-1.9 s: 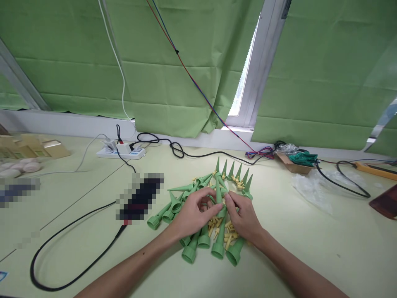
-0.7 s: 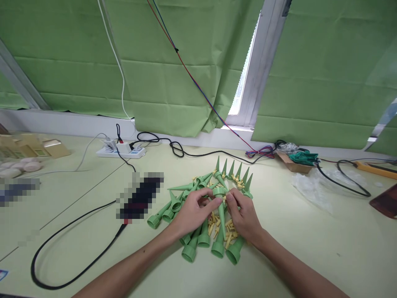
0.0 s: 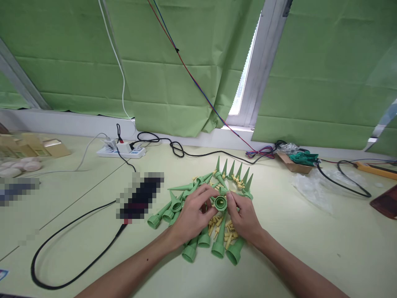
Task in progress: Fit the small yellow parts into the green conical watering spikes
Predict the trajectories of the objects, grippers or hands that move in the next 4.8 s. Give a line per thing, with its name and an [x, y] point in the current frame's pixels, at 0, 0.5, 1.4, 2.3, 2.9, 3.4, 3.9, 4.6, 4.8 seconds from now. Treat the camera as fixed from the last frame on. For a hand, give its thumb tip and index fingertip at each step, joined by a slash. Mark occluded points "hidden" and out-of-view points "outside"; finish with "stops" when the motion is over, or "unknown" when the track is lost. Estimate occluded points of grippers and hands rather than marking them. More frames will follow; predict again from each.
left hand: [218, 204]/[223, 202] [217, 194]/[215, 208] [223, 203]/[220, 207] [215, 192]/[209, 212] [222, 198]/[217, 201] [224, 206]/[223, 192] [216, 204]/[226, 195] [215, 193]/[209, 214] [218, 195]/[209, 213]

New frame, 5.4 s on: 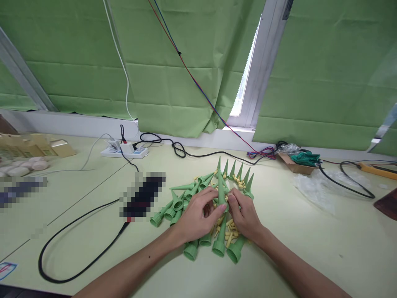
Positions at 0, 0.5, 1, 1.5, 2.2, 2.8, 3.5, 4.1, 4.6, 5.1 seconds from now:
green conical watering spike: [221, 195] [222, 205] [222, 200] [222, 201] [220, 200] [222, 200] [220, 200] [217, 199] stops
small yellow valve body: hidden hidden [228, 199] [226, 202] [225, 201] [226, 203] [223, 206] [221, 209] stops
left hand: [226, 204]/[219, 210] [218, 206]/[233, 200] [221, 202]/[228, 199] [222, 203]/[223, 210] [224, 201]/[221, 209] [224, 204]/[216, 212] [222, 194]/[221, 202] [219, 191]/[220, 209] stops
right hand: [230, 195]/[234, 208] [228, 194]/[233, 210] [230, 189]/[233, 207] [227, 194]/[234, 208] [227, 196]/[236, 211] [227, 195]/[234, 209] [226, 197]/[234, 210] [217, 208]/[224, 217] stops

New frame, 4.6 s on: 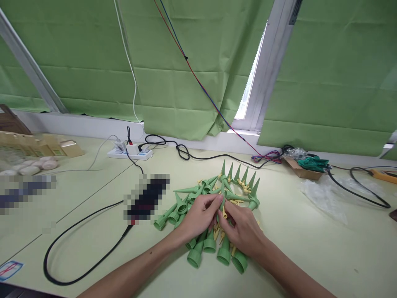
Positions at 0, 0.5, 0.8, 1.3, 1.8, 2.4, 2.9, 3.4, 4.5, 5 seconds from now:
left hand: [223, 196]/[223, 214] [224, 196]/[221, 214] [223, 197]/[219, 213] [222, 195]/[215, 208] [221, 201]/[216, 208] [224, 206]/[219, 213] [222, 206]/[216, 213] [221, 209]/[224, 211] [218, 217]/[214, 226] [220, 217]/[215, 228]
right hand: [221, 213]/[226, 222] [220, 214]/[227, 222] [220, 214]/[224, 221] [220, 213]/[228, 216] [233, 196]/[231, 200] [231, 200]/[230, 204] stops

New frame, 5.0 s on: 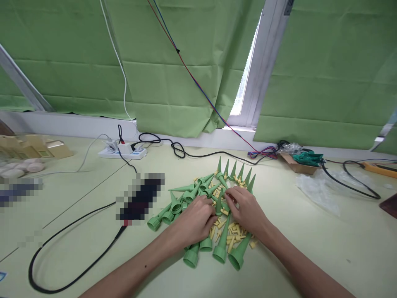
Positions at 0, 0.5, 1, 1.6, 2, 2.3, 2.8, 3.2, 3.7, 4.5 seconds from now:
left hand: [216, 214]/[211, 226] [220, 221]/[213, 227] [220, 219]/[213, 226] [219, 222]/[212, 227] [221, 220]/[212, 226] [223, 215]/[214, 222] [222, 202]/[224, 213] [218, 196]/[217, 202] stops
right hand: [228, 196]/[226, 200] [228, 196]/[226, 200] [228, 196]/[226, 200] [228, 196]/[226, 200] [228, 196]/[226, 200] [230, 193]/[227, 197] [235, 192]/[229, 195] [228, 201]/[224, 205] [221, 207]/[218, 201] [226, 204]/[220, 199]

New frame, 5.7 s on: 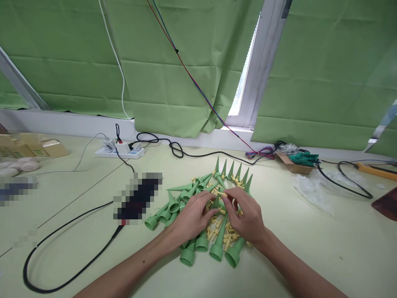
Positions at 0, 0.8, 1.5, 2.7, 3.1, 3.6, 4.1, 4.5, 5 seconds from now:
green conical watering spike: [216, 204] [214, 199] [215, 200] [210, 197] [210, 198] [210, 199] [213, 203] stops
small yellow valve body: [221, 211] hidden hidden [216, 196] [217, 197] [217, 198] hidden hidden hidden
left hand: [218, 208]/[219, 206] [210, 188]/[209, 187] [209, 190]/[209, 189] [215, 200]/[218, 194] [214, 201]/[219, 197] [215, 201]/[220, 199] [215, 203]/[224, 202] stops
right hand: [227, 199]/[222, 195] [230, 194]/[224, 190] [226, 196]/[221, 193] [224, 199]/[218, 195] [223, 197]/[219, 196] [224, 196]/[221, 201] [225, 195]/[227, 207] [224, 195]/[229, 210] [225, 194]/[226, 206]

